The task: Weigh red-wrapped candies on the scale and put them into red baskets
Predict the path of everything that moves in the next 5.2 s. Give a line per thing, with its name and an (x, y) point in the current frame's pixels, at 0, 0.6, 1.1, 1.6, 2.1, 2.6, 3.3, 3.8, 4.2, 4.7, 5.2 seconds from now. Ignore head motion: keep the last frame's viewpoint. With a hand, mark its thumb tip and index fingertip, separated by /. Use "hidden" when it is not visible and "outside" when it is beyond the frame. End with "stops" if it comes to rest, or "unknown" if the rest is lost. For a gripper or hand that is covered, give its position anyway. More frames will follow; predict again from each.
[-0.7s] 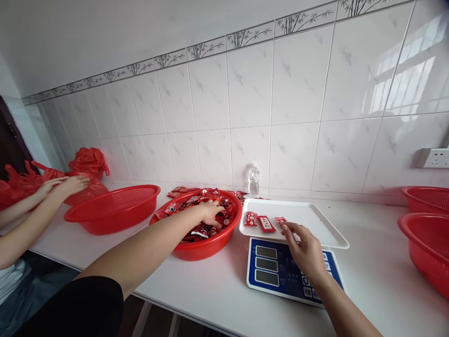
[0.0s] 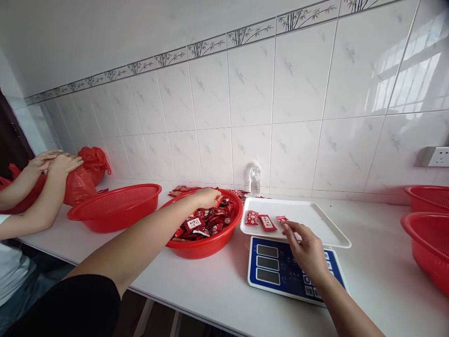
bunch of red-wrapped candies: (266, 222) (266, 222) (266, 222) (274, 219) (277, 221) (269, 219) (261, 217) (261, 217) (260, 217) (260, 215) (266, 199)
left hand: (217, 205)/(217, 205) (228, 204)/(226, 200) (272, 215)/(267, 199) (278, 202)/(277, 206) (288, 216)/(279, 208) (269, 192)/(269, 192) (242, 222)/(239, 208) (239, 224)/(237, 209) (240, 224)/(236, 207) (243, 225)/(240, 208) (244, 225)/(242, 209)
right hand: (286, 228)/(281, 226) (289, 224)/(284, 224) (297, 220)/(293, 220) (288, 223)/(281, 214) (294, 219)/(288, 214) (292, 220)/(286, 216) (271, 223)/(269, 216) (246, 226)/(245, 226) (261, 224)/(262, 208) (259, 222)/(259, 210) (264, 202)/(268, 197)

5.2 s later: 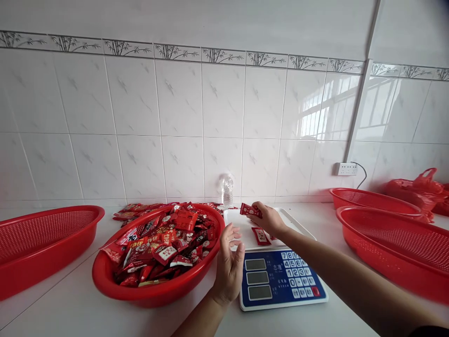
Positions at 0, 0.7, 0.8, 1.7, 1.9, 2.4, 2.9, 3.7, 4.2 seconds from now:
bunch of red-wrapped candies: (251, 212) (256, 222) (253, 223) (258, 261) (257, 269) (247, 248) (249, 249) (247, 246) (252, 261)
left hand: (239, 244)/(233, 226) (238, 237)/(230, 223) (236, 236)/(229, 223) (252, 241)/(261, 237) (257, 251)/(262, 239) (242, 236)/(244, 237) (245, 238)/(249, 239) (263, 259)/(246, 226) (269, 274)/(238, 224)
right hand: (249, 215)/(252, 210) (253, 208)/(253, 214) (252, 212)/(250, 218) (252, 210)/(247, 206) (242, 219)/(237, 216) (248, 231)/(246, 211) (252, 228)/(250, 227) (249, 253)/(243, 222) (248, 279)/(239, 243)

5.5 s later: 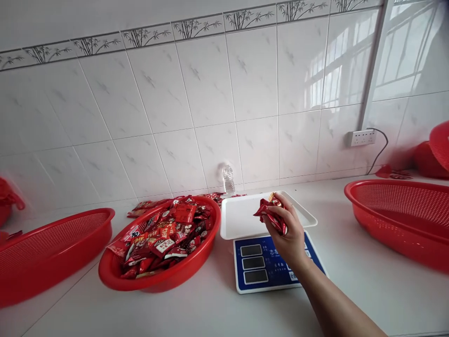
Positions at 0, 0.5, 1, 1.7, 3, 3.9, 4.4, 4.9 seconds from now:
bunch of red-wrapped candies: (273, 213) (276, 214) (277, 215) (227, 227) hidden hidden hidden hidden
bunch of red-wrapped candies: hidden hidden hidden hidden hidden (213, 199) (244, 225) (244, 225)
right hand: (268, 218)/(268, 209) (270, 219)/(271, 211) (270, 218)/(272, 210) (239, 210)/(224, 198) (262, 238)/(260, 221) (266, 234)/(260, 226) (263, 235)/(258, 228) (262, 236)/(257, 230)

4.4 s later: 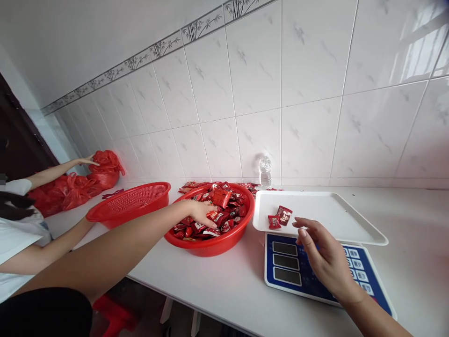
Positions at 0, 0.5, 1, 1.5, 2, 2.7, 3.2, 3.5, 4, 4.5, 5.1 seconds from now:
bunch of red-wrapped candies: (280, 218) (280, 218) (280, 218) (280, 218) (280, 218) (280, 218) (289, 215) (285, 213) (269, 213) (262, 206) (277, 183)
left hand: (215, 229)/(217, 212) (229, 193)/(223, 194) (285, 202)/(281, 199) (214, 232)/(219, 213) (199, 229)/(206, 212) (256, 193)/(258, 188) (297, 218)/(289, 205) (278, 196)/(286, 195) (255, 234)/(251, 216) (246, 232)/(240, 213) (248, 233)/(246, 216)
right hand: (301, 233)/(294, 224) (299, 234)/(292, 226) (305, 229)/(298, 220) (303, 232)/(298, 222) (303, 233)/(297, 223) (304, 229)/(298, 220) (319, 213)/(316, 207) (310, 221)/(307, 209) (271, 220)/(274, 198) (261, 216)/(261, 201) (279, 186)/(282, 181)

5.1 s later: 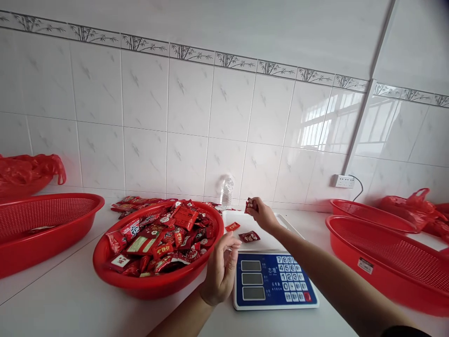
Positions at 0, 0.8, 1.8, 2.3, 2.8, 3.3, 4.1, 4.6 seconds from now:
bunch of red-wrapped candies: (250, 205) (350, 225) hidden hidden hidden hidden hidden (377, 243)
pair of red candy packets: (243, 233) (243, 233) (248, 224) (352, 222) hidden hidden hidden hidden
left hand: (233, 255)/(232, 235) (239, 247)/(236, 227) (238, 248)/(236, 228) (241, 251)/(240, 232) (252, 263)/(251, 242) (199, 257)/(200, 238) (199, 234)/(201, 220) (200, 261)/(203, 234)
right hand: (250, 209)/(251, 205) (342, 217)/(344, 216) (246, 221)/(251, 227) (350, 219)/(363, 232) (330, 220)/(332, 225) (261, 252)/(257, 244) (276, 250)/(270, 250) (277, 247)/(268, 248)

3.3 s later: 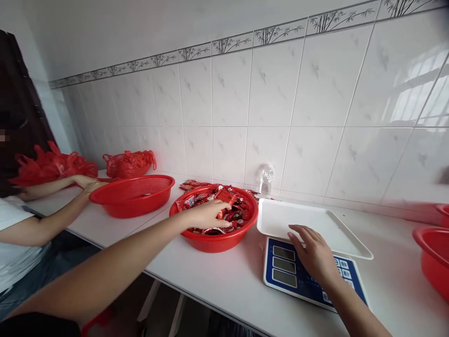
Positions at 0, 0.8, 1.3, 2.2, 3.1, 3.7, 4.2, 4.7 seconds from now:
bunch of red-wrapped candies: hidden hidden (234, 217) (282, 216) (290, 223) stops
left hand: (230, 225)/(232, 212) (232, 209)/(235, 199) (233, 230)/(238, 210) (284, 203)/(279, 194) unknown
right hand: (290, 236)/(288, 228) (307, 238)/(301, 236) (308, 234)/(299, 234) (309, 232)/(301, 232) (309, 238)/(303, 238) stops

